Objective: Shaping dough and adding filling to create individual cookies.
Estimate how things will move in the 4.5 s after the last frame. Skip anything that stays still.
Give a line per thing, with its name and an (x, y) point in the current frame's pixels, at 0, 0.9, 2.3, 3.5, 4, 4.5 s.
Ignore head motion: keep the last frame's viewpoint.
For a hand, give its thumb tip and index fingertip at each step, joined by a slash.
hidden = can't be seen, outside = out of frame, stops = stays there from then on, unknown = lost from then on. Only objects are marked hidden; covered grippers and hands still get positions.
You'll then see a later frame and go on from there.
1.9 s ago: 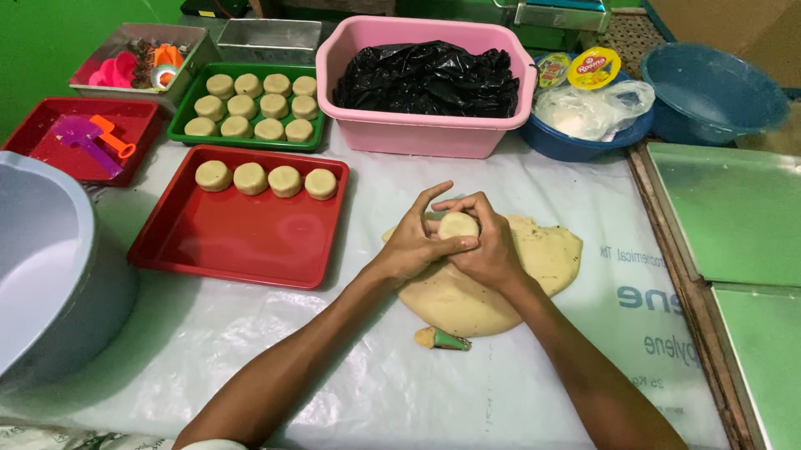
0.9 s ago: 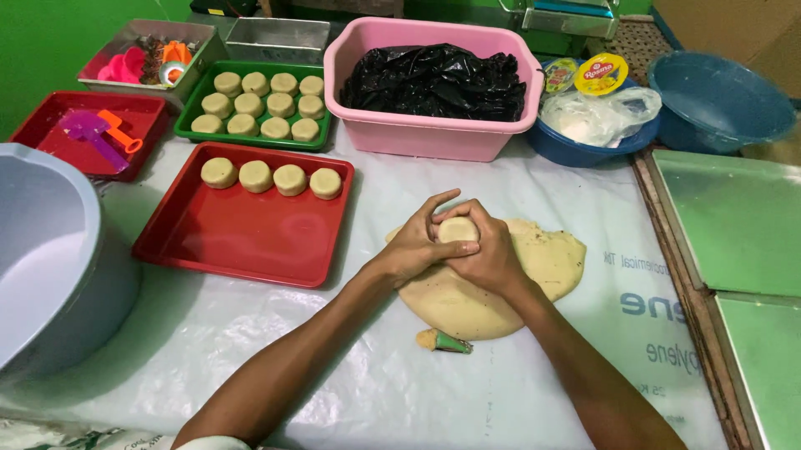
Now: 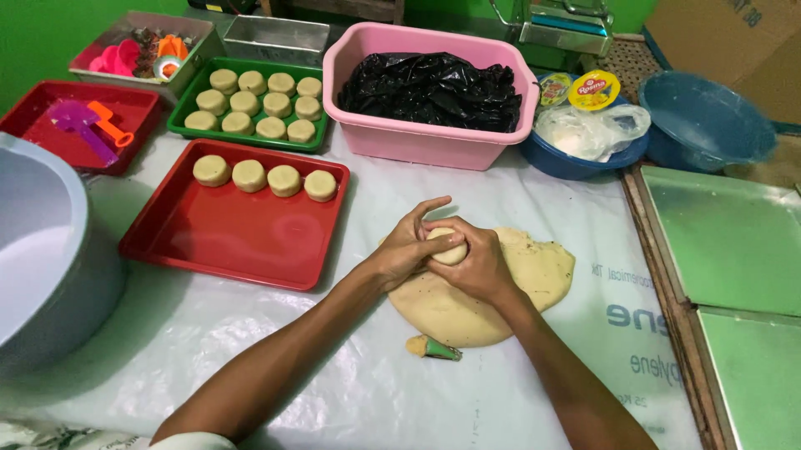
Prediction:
round dough cookie: (447, 245) (453, 245) (452, 239) (456, 244) (462, 240) (450, 234)
left hand: (454, 241)/(448, 201) (453, 232)/(444, 197) (450, 239)/(448, 198) (465, 262)/(454, 191) (459, 247)/(449, 198) (450, 220)/(445, 195)
right hand: (426, 261)/(424, 229) (431, 255)/(434, 227) (431, 253)/(433, 209) (430, 251)/(435, 233) (438, 245)/(442, 230) (433, 248)/(435, 210)

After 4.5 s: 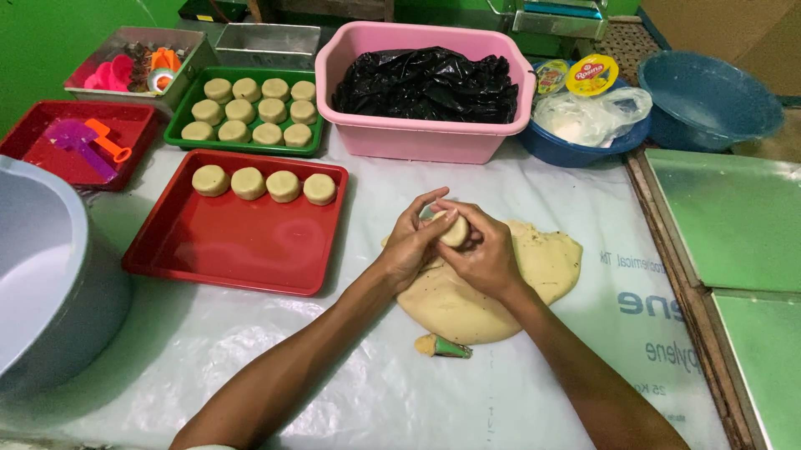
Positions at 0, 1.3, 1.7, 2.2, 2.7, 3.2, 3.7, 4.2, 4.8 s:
round dough cookie: (453, 229) (501, 205) (462, 152) (212, 196) (204, 202) (186, 212) (193, 211) stops
left hand: (452, 215)/(446, 190) (429, 195)/(461, 203) (425, 200)/(462, 209) (454, 209)/(476, 213) (443, 221)/(472, 231) (444, 225)/(467, 231) (453, 234)/(468, 232) (465, 242)/(473, 241) (476, 251)/(484, 242)
right hand: (437, 244)/(437, 206) (473, 227)/(493, 174) (447, 191)/(430, 129) (191, 216)/(188, 188) (190, 222)/(191, 193) (186, 258)/(158, 214) (236, 222)/(217, 207) (491, 213)/(483, 205) (492, 216)/(502, 219)

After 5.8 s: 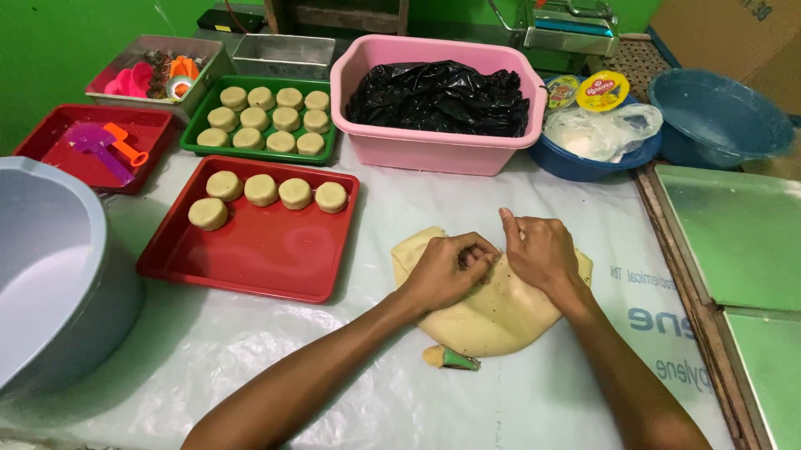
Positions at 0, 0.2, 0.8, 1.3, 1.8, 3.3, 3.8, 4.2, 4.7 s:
small lump of dough: hidden hidden (589, 235) (465, 235) (453, 239) (455, 257) (453, 250) (450, 241) (456, 237)
left hand: (486, 264)/(493, 260) (486, 264)/(493, 260) (483, 256)/(491, 248) (492, 238)/(487, 209) (480, 235)/(483, 238) (470, 224)/(467, 268) (459, 217)/(468, 254) (451, 212)/(462, 221) (487, 234)/(483, 230)
right hand: (507, 214)/(523, 254) (519, 202)/(530, 250) (624, 183)/(602, 227) (480, 253)/(471, 227) (534, 215)/(531, 207) (483, 257)/(475, 249) (482, 244)/(476, 235) (504, 221)/(502, 206) (483, 258)/(489, 201)

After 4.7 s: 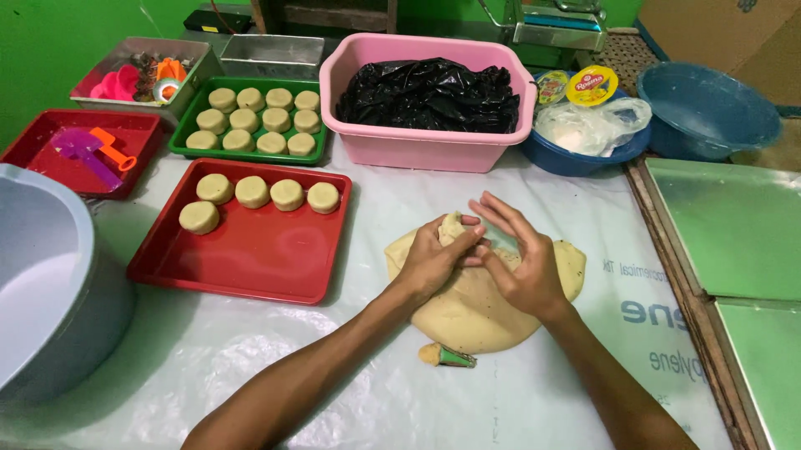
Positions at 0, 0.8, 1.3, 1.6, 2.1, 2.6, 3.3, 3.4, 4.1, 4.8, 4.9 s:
small lump of dough: (452, 233) (453, 249) (459, 254) (455, 250) (455, 251) (456, 250) (452, 244) (451, 243) (453, 242) (449, 236) (447, 234)
left hand: (482, 229)/(479, 225) (467, 219)/(456, 270) (474, 230)/(464, 272) (476, 245)/(480, 257) (475, 247)/(479, 255) (475, 246)/(478, 252) (471, 220)/(474, 231) (471, 214)/(476, 233) (472, 232)/(471, 251) (470, 242)/(483, 229) (464, 241)/(481, 228)
right hand: (479, 253)/(484, 195) (486, 236)/(473, 225) (475, 261)/(464, 250) (479, 261)/(470, 253) (484, 262)/(479, 262) (478, 247)/(463, 244) (499, 218)/(495, 204) (492, 225)/(488, 211) (493, 234)/(479, 215) (495, 225)/(479, 222) (498, 224)/(480, 222)

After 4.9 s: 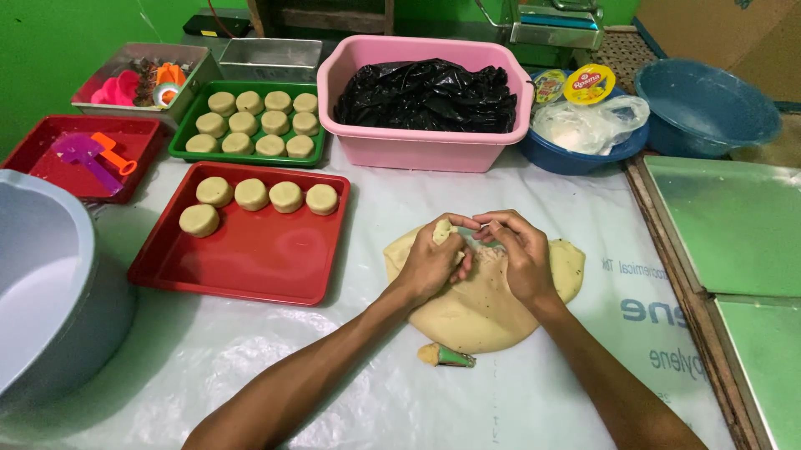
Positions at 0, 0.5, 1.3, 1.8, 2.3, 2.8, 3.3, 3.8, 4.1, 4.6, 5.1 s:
small lump of dough: (444, 235) (450, 238) (449, 253) (451, 242) (459, 251) (463, 253) (459, 240) (461, 242) (458, 254) (462, 261) (464, 260)
left hand: (461, 242)/(478, 228) (488, 251)/(487, 226) (448, 208)/(473, 254) (476, 224)/(464, 265) (469, 221)/(469, 263) (475, 228)/(471, 262) (484, 245)/(476, 256) (477, 244)/(481, 258) (463, 220)/(475, 268) (475, 232)/(473, 271) (477, 234)/(478, 269)

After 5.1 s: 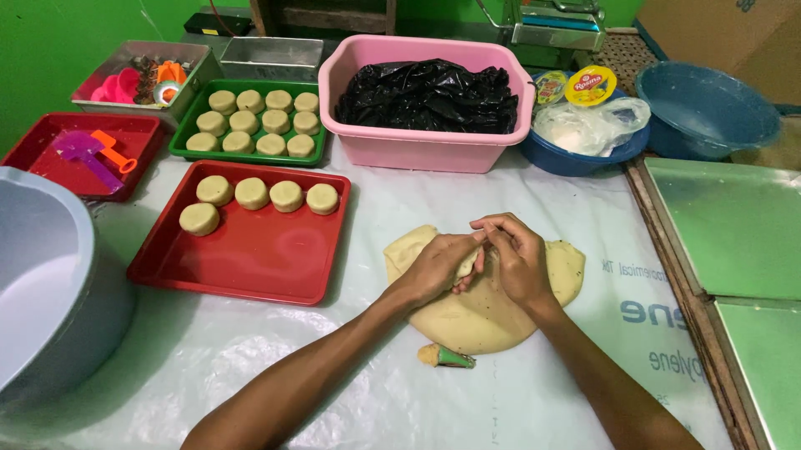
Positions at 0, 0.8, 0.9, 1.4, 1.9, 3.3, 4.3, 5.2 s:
small lump of dough: (466, 261) (463, 250) (463, 247) (459, 257) (459, 262) (456, 255) (459, 245) hidden
left hand: (478, 235)/(479, 270) (496, 265)/(480, 270) (491, 248)/(477, 269) (465, 215)/(479, 243) (470, 222)/(484, 245) (468, 239)/(479, 239) (430, 193)/(471, 222) (367, 193)/(432, 175)
right hand: (488, 228)/(470, 230) (490, 226)/(473, 226) (489, 227)/(474, 224) (464, 255)/(463, 239) (468, 255)/(462, 250) (486, 260)/(481, 251) (476, 244)/(468, 220) (391, 297)/(399, 241)

